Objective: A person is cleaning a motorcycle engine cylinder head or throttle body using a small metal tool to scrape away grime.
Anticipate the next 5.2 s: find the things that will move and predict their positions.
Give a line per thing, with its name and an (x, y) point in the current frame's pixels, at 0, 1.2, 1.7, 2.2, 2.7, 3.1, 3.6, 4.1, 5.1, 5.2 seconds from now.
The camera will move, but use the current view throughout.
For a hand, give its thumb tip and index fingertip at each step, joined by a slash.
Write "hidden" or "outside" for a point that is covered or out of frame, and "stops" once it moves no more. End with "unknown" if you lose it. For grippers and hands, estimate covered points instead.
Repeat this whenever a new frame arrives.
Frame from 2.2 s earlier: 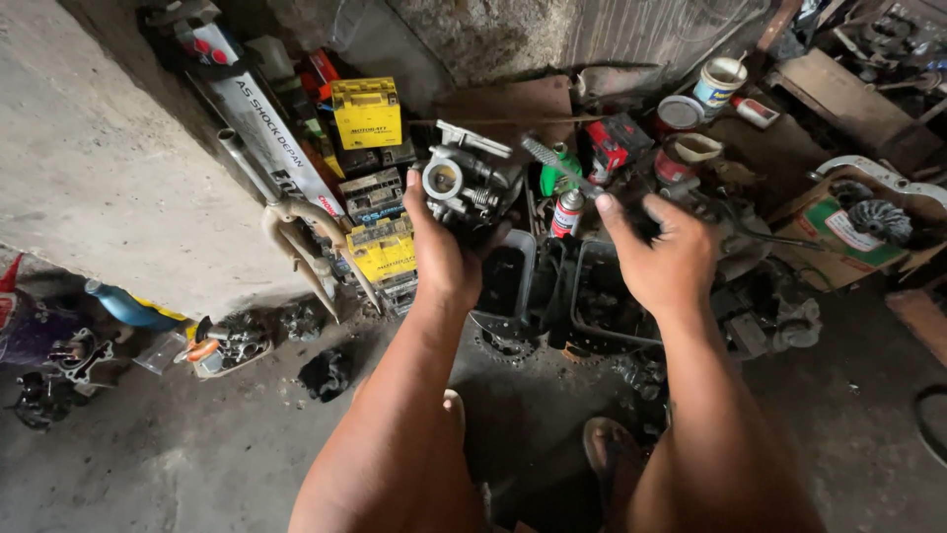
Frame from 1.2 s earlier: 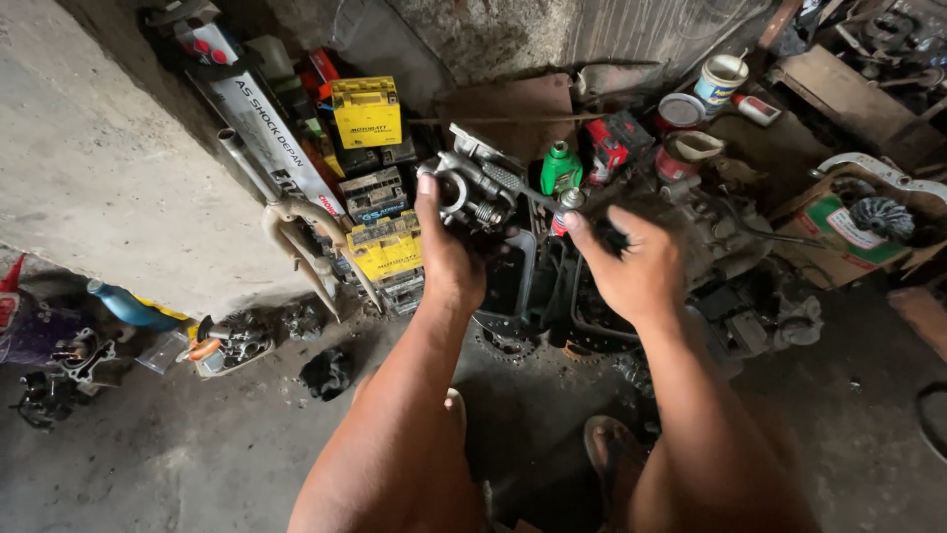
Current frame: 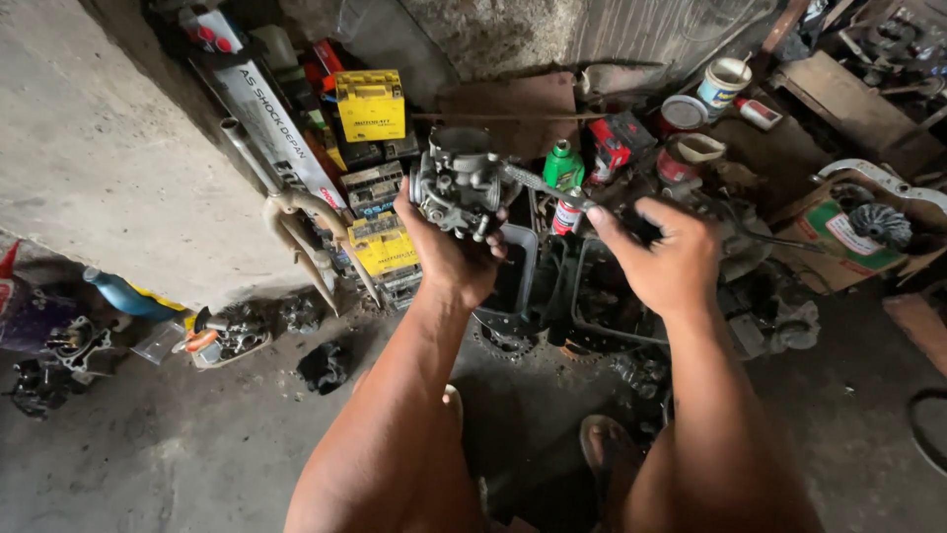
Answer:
silver metal carburetor: (462, 184) (470, 186) (487, 184) (497, 190) (498, 192) (504, 193) (511, 193) (511, 195) (499, 191) (512, 198)
dirty green-handled toothbrush: (574, 200) (558, 213) (559, 210) (563, 203) (564, 206) (565, 200) (570, 198) (578, 194) stops
left hand: (390, 162)/(478, 180) (401, 162)/(484, 192) (437, 155)/(486, 169) (443, 165)/(500, 187) (445, 161)/(499, 191) (454, 160)/(505, 190) (460, 159)/(510, 193) (459, 165)/(505, 192) (444, 159)/(500, 187) (463, 165)/(513, 196)
right hand: (594, 216)/(620, 225) (591, 229)/(614, 255) (588, 222)/(624, 252) (587, 219)/(625, 209) (584, 218)/(610, 237) (580, 212)/(614, 210) (582, 214)/(601, 211) stops

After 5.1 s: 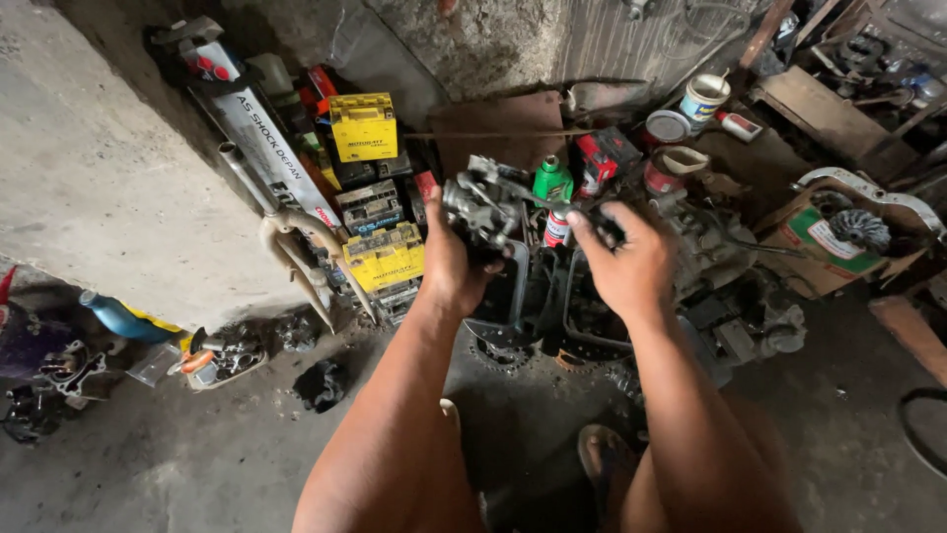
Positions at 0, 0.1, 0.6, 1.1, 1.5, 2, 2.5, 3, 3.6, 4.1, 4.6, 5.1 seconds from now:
silver metal carburetor: (485, 206) (498, 212) (493, 209) (490, 208) (476, 199) (476, 200) (475, 202) (472, 202) (476, 200) (484, 204) (481, 193) (506, 191)
dirty green-handled toothbrush: (559, 207) (562, 210) (561, 210) (561, 210) (564, 205) (557, 217) (563, 214) (563, 210) (566, 207) (567, 207) (590, 197) (582, 202)
left hand: (432, 176)/(486, 202) (450, 181)/(499, 210) (445, 176)/(494, 207) (442, 178)/(490, 207) (425, 185)/(481, 206) (426, 183)/(481, 201) (423, 183)/(480, 200) (420, 185)/(485, 192) (424, 182)/(485, 196) (433, 180)/(493, 198) (440, 181)/(468, 189) (528, 215)/(469, 174)
right hand: (575, 217)/(593, 222) (571, 217)/(589, 226) (573, 222)/(592, 232) (576, 222)/(594, 228) (574, 216)/(599, 222) (575, 225)/(606, 219) (581, 222)/(597, 231) (575, 217)/(595, 231) (576, 217)/(601, 228) (582, 217)/(609, 233) (597, 210)/(615, 220) (588, 210)/(610, 225)

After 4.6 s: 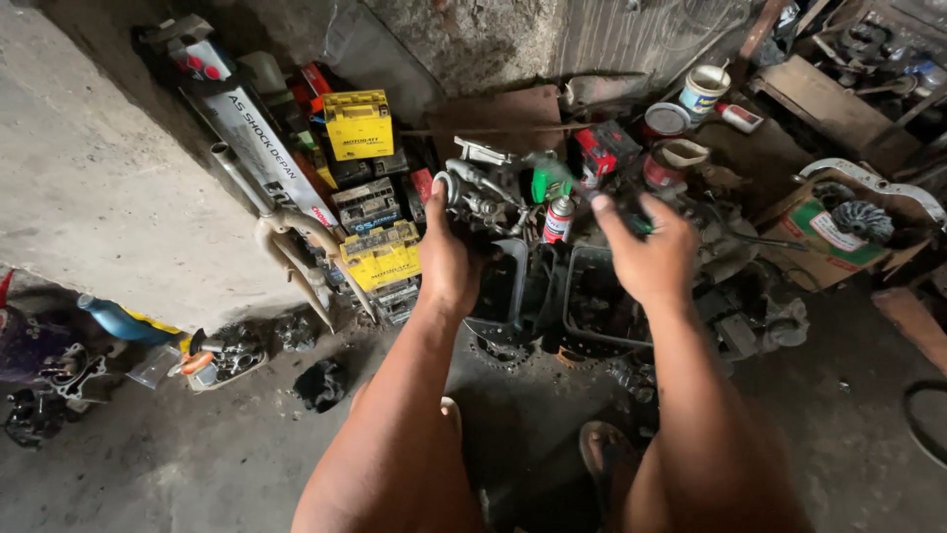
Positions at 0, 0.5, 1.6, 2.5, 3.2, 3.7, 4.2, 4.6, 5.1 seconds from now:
silver metal carburetor: (481, 190) (506, 187) (518, 183) (504, 172) (492, 167) (482, 178) (488, 177) (477, 181) (484, 186)
dirty green-handled toothbrush: (590, 192) (582, 198) (576, 190) (587, 190) (582, 186) (578, 193) (567, 191) (559, 196) (556, 198)
left hand: (439, 178)/(467, 185) (528, 211)/(468, 169) (538, 236)/(481, 155) (506, 220)/(487, 149) (497, 219)/(503, 167) (506, 215)/(453, 165) (499, 215)/(469, 169) (499, 224)/(445, 164) (513, 234)/(444, 167)
right hand: (598, 206)/(616, 216) (588, 206)/(611, 220) (587, 202)/(612, 209) (599, 215)/(607, 207) (600, 211)/(599, 205) (603, 209)/(588, 210) (587, 219)/(584, 208) (583, 220)/(580, 207) (573, 226)/(571, 212)

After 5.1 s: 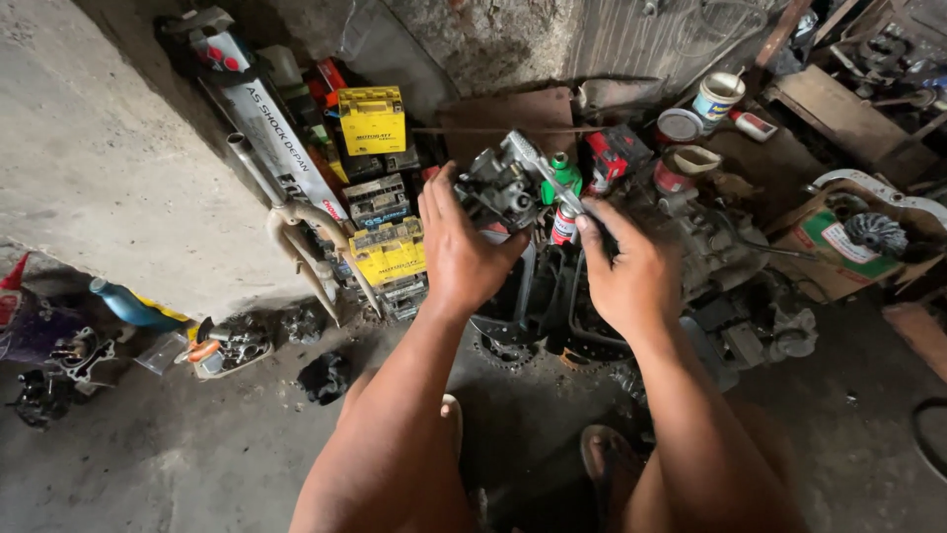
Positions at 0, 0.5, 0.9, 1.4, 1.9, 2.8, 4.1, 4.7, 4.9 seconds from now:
silver metal carburetor: (497, 185) (482, 181) (484, 186) (496, 184) (490, 185) (487, 175) (470, 206) (461, 213) (471, 217)
dirty green-handled toothbrush: (570, 198) (563, 203) (565, 207) (581, 216) (578, 218) (572, 220) (537, 269) (570, 202) (570, 196)
left hand: (525, 234)/(459, 165) (521, 211)/(440, 168) (518, 217)/(436, 167) (521, 236)/(450, 167) (525, 233)/(453, 166) (520, 221)/(434, 170) (439, 178)/(453, 184) (406, 177)/(450, 173) (421, 180)/(459, 180)
right hand: (585, 227)/(583, 213) (580, 233)/(580, 216) (583, 229)/(582, 218) (596, 235)/(598, 227) (598, 238)/(604, 229) (581, 241)/(583, 233) (544, 280)/(552, 279) (585, 214)/(579, 237) (590, 215)/(586, 235)

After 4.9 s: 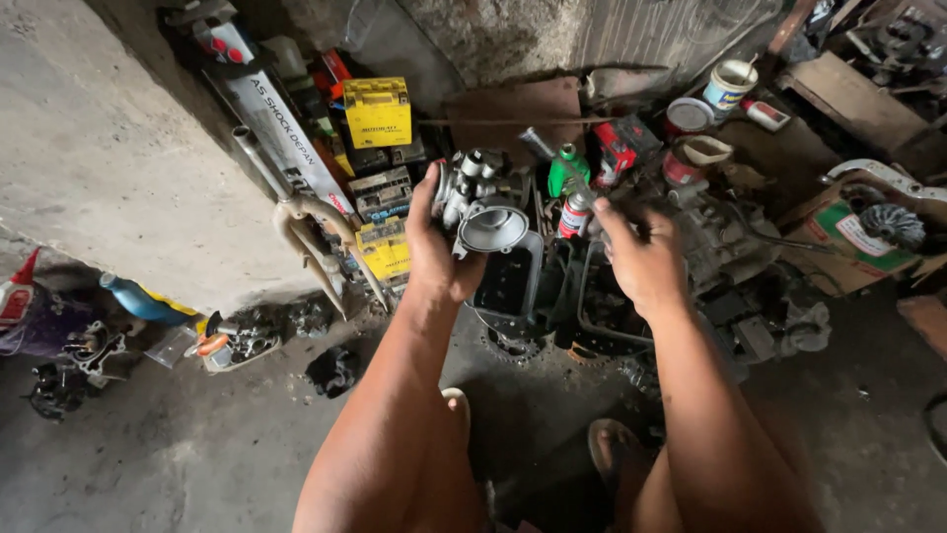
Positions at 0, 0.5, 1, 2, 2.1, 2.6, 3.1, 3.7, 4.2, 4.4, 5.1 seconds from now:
silver metal carburetor: (479, 207) (487, 207) (492, 217) (488, 212) (489, 213) (492, 221) (492, 220) (499, 214) (497, 201) (493, 196) (467, 178)
dirty green-handled toothbrush: (580, 185) (585, 191) (564, 218) (576, 209) (581, 211) (572, 216) (573, 210) (581, 198) (590, 196) (590, 194) (584, 200)
left hand: (428, 170)/(466, 170) (435, 176)/(475, 175) (445, 179)/(480, 167) (436, 170)/(484, 171) (436, 173)/(480, 172) (443, 186)/(479, 171) (440, 186)/(476, 177) (448, 159)/(513, 163) (465, 208)/(479, 187) (465, 194)/(473, 160) (390, 160)/(481, 156)
right hand: (601, 205)/(597, 225) (604, 205)/(606, 227) (562, 234)/(594, 218) (601, 225)/(606, 228) (606, 224)/(608, 228) (594, 228)/(599, 226) (596, 222)/(607, 217) (603, 217)/(604, 221) (613, 208)/(611, 217) (610, 210)/(610, 219) (591, 214)/(609, 210)

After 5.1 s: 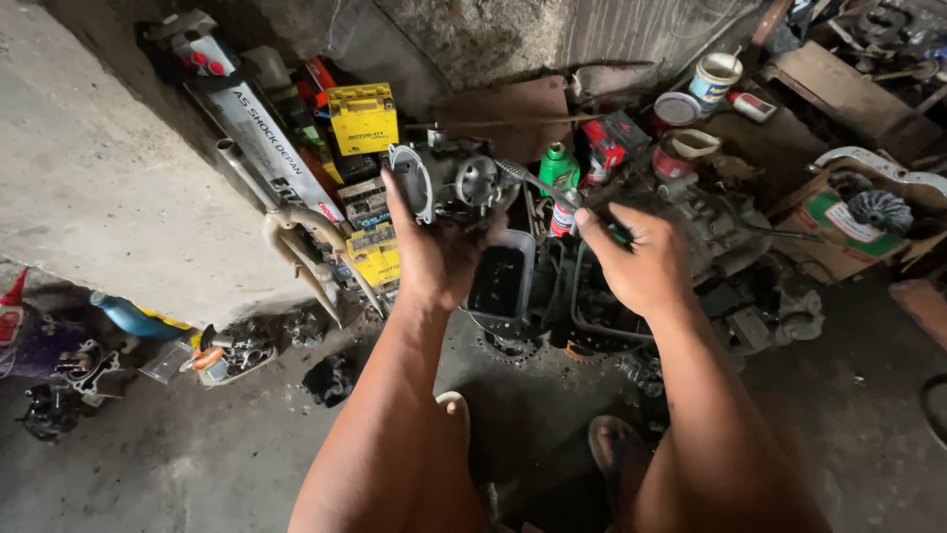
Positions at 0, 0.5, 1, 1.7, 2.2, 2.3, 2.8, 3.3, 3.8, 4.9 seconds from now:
silver metal carburetor: (450, 184) (449, 184) (448, 183) (440, 186) (442, 190) (446, 189) (454, 195) (452, 195) (455, 191) (475, 201)
dirty green-handled toothbrush: (567, 201) (563, 200) (566, 197) (551, 214) (553, 215) (558, 205) (565, 203) (563, 210) (564, 198) (570, 205)
left hand: (371, 168)/(464, 160) (374, 161)/(448, 155) (375, 164)/(451, 161) (364, 167)/(447, 177) (370, 166)/(452, 182) (377, 161)/(456, 177) (386, 162)/(463, 184) (385, 160)/(464, 182) (388, 162)/(463, 182) (403, 161)/(482, 189)
right hand: (574, 215)/(593, 210) (573, 216)/(600, 210) (578, 217)/(606, 213) (568, 232)/(600, 216) (570, 231)/(597, 215) (573, 223)/(602, 210) (582, 224)/(605, 211) (583, 230)/(607, 215) (580, 214)/(594, 234) (586, 219)/(606, 215)

